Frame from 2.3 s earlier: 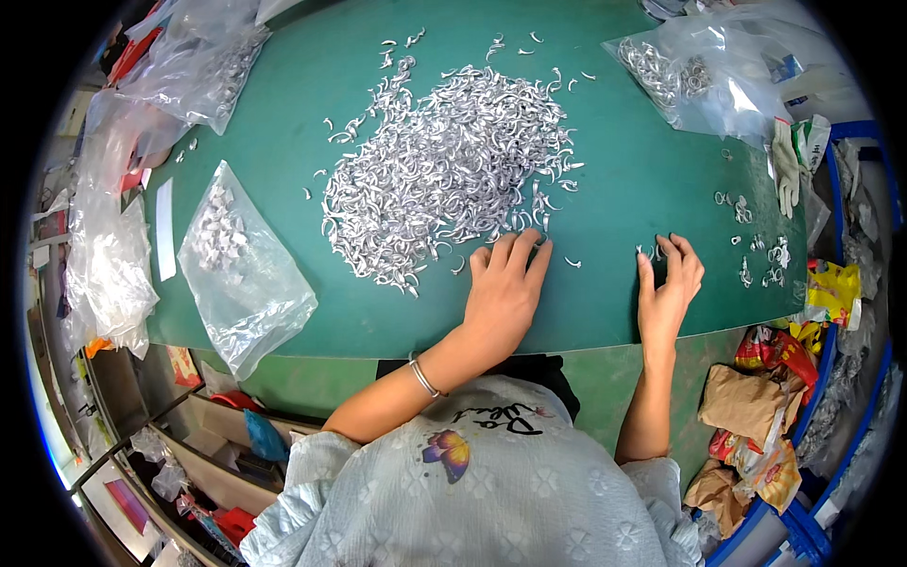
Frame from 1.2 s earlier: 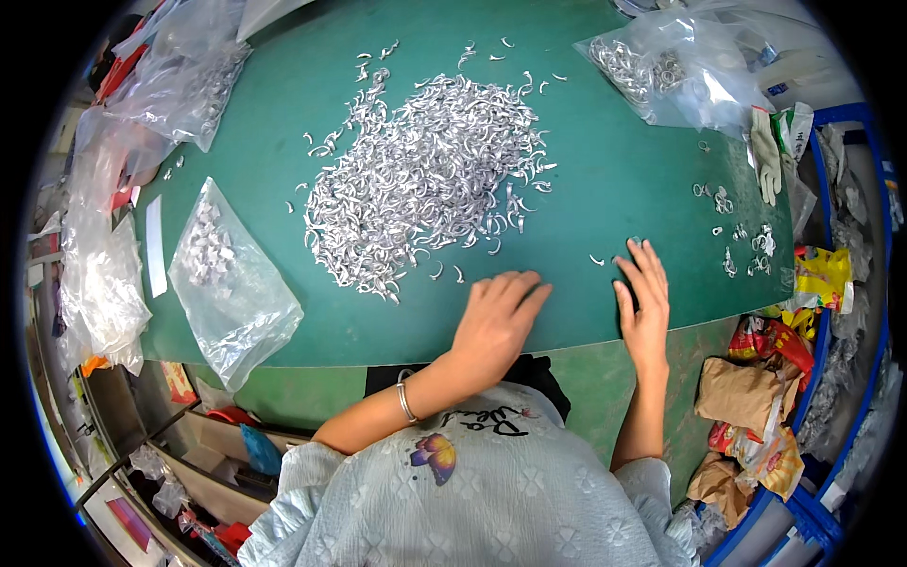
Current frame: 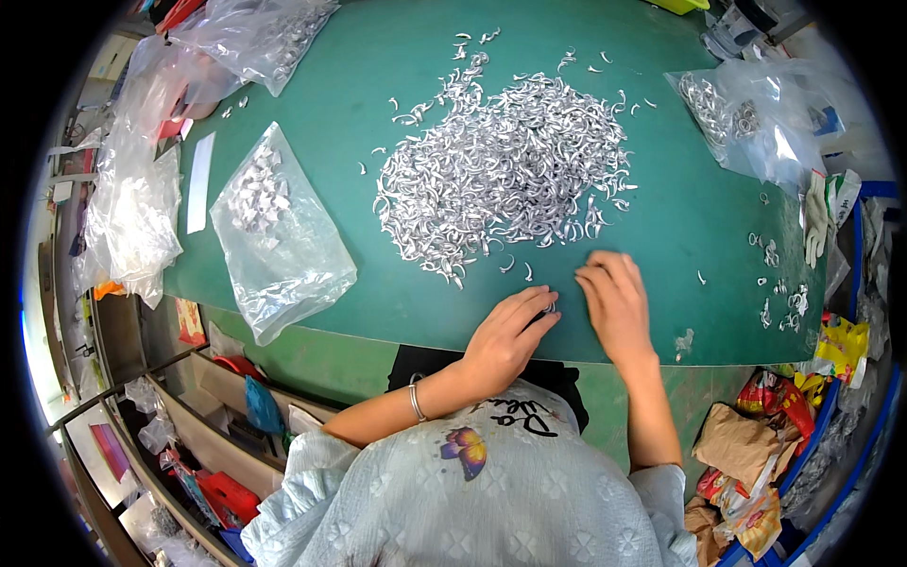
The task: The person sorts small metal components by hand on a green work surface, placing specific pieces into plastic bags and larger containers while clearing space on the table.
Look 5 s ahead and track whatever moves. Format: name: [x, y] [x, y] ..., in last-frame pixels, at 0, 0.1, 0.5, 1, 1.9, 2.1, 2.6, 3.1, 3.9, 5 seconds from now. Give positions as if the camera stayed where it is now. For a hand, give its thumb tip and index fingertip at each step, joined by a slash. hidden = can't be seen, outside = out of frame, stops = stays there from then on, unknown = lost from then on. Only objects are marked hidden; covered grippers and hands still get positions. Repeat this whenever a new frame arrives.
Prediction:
clear plastic bag of white flat pieces: [279, 234] [279, 234] [279, 234] [279, 234] [279, 234] [279, 234] [235, 215] [134, 291] outside outside
small bunch of curved silver metal pieces: [550, 305] [548, 304] [544, 304] [552, 308] [409, 302] [396, 305] [356, 311] stops
left hand: [535, 331]/[554, 312] [527, 321]/[543, 301] [513, 285]/[520, 260] [546, 329]/[552, 298] [422, 319]/[424, 302] [417, 316]/[423, 298] [340, 276]/[274, 279] [148, 282]/[143, 266] outside outside
right hand: [584, 279]/[586, 268] [613, 292]/[616, 284] [621, 288]/[631, 273] [582, 305]/[582, 290] [428, 290]/[400, 253] [348, 253]/[322, 220] [238, 149]/[248, 165] [100, 282]/[104, 289] [226, 387]/[222, 381] [271, 339]/[266, 328]

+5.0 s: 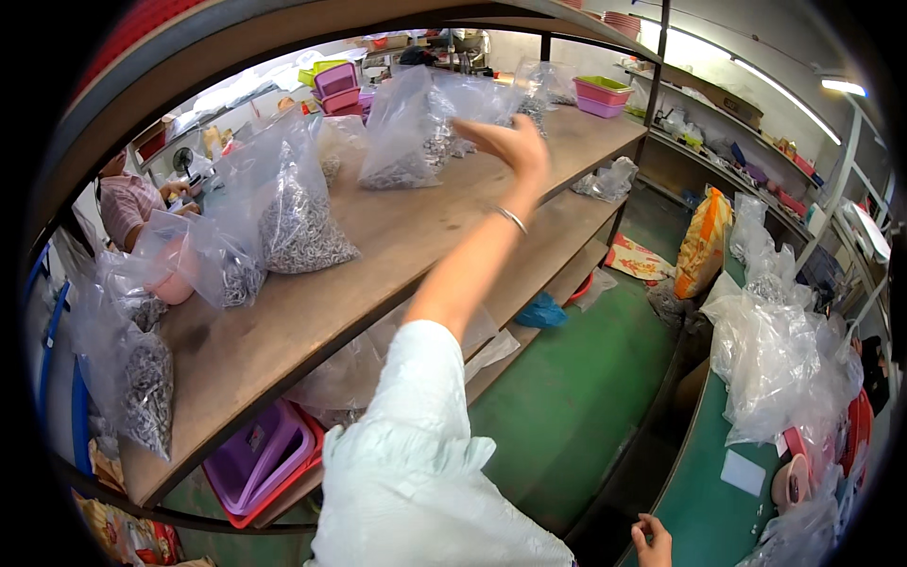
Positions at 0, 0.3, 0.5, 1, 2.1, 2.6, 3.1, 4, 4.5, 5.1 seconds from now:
left hand: [514, 117]/[453, 122] [743, 431]/[766, 386] outside outside outside outside outside outside outside outside
right hand: [634, 530]/[640, 517] outside outside outside outside outside outside outside outside outside

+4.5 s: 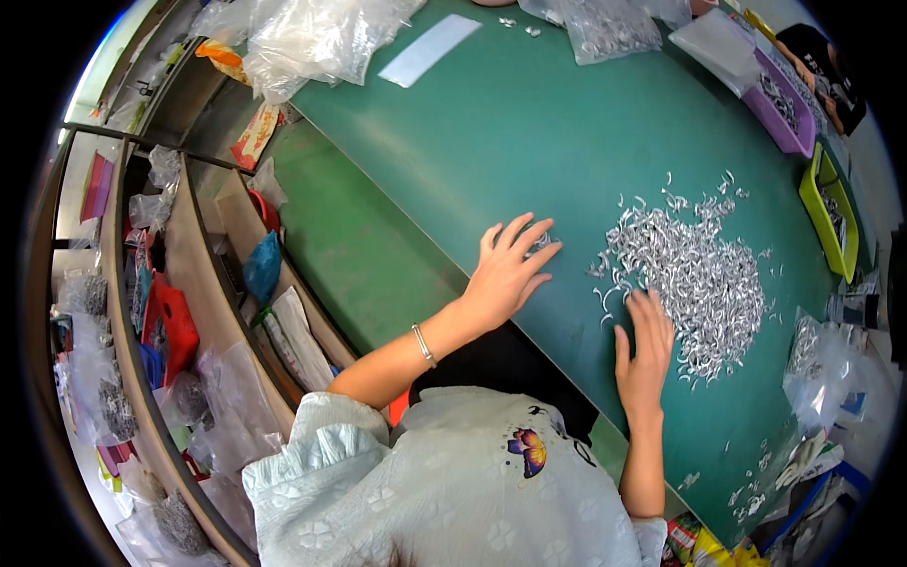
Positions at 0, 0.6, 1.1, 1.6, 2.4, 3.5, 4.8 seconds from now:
left hand: [545, 274]/[555, 243] [539, 297]/[544, 278] [526, 268]/[527, 244] [588, 328]/[606, 307] [583, 300]/[602, 290] [604, 338]/[620, 327] [667, 319]/[703, 305]
right hand: [613, 330]/[624, 301] [598, 292]/[608, 291] [674, 373]/[678, 378] [654, 363]/[665, 350] [621, 340]/[631, 341] [840, 381]/[837, 381] [826, 348]/[830, 349]

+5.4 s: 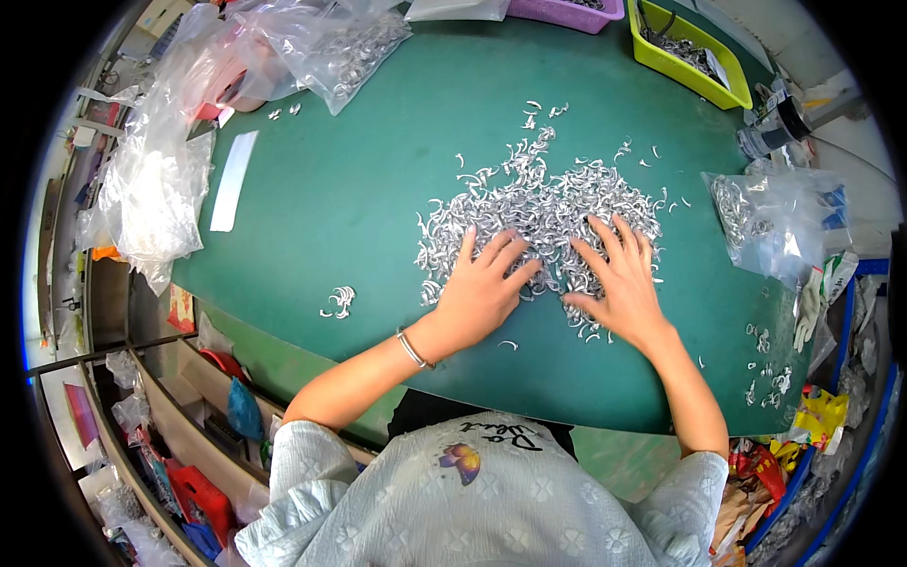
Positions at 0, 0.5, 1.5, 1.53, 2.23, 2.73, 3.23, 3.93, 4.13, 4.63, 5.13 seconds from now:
large pile of curved silver metal pieces: [541, 234] [539, 234] [534, 245] [536, 244] [532, 238] [523, 231] [528, 231] stops
left hand: [514, 286]/[536, 261] [481, 259]/[501, 230] [520, 239]/[536, 225] [526, 225]/[539, 212] [446, 174]/[442, 161] [295, 129]/[290, 122] [477, 275]/[496, 241] [508, 295]/[533, 266] [519, 335]/[547, 307] [506, 320]/[525, 303] [498, 308]/[511, 289]
right hand: [571, 298]/[577, 243] [570, 343]/[574, 302] [593, 269]/[594, 253] [596, 253]/[597, 233] [583, 275]/[583, 242] [546, 335]/[549, 287] [576, 284]/[582, 259] [540, 333]/[554, 285] [533, 372]/[536, 330] [586, 301]/[611, 259] [602, 323]/[605, 309]

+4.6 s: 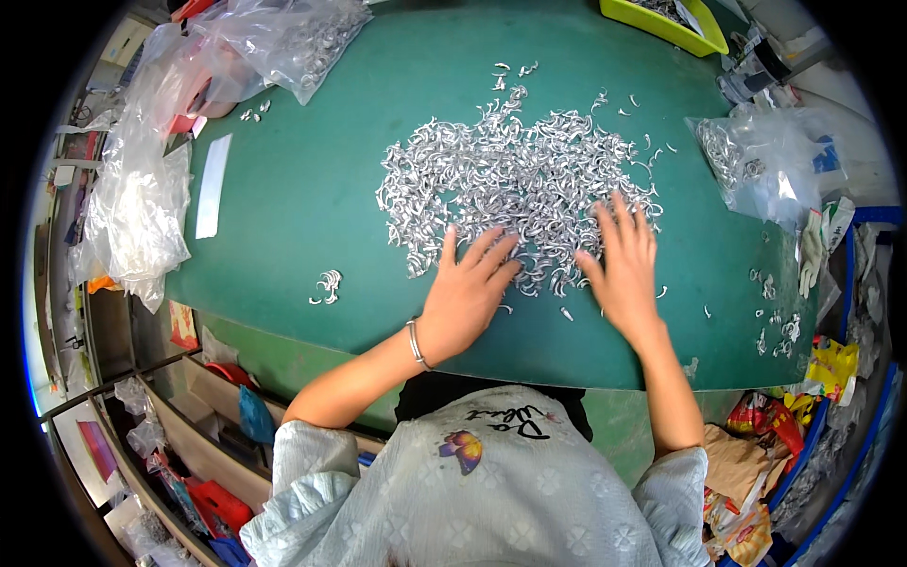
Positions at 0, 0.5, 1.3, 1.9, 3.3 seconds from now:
left hand: [498, 286]/[514, 266] [487, 274]/[498, 253] [477, 305]/[492, 283] [469, 306]/[482, 287] [471, 309]/[481, 287]
right hand: [578, 258]/[598, 211] [597, 277]/[599, 263] [814, 150]/[815, 144] [793, 144]/[791, 145] [780, 150]/[771, 137]

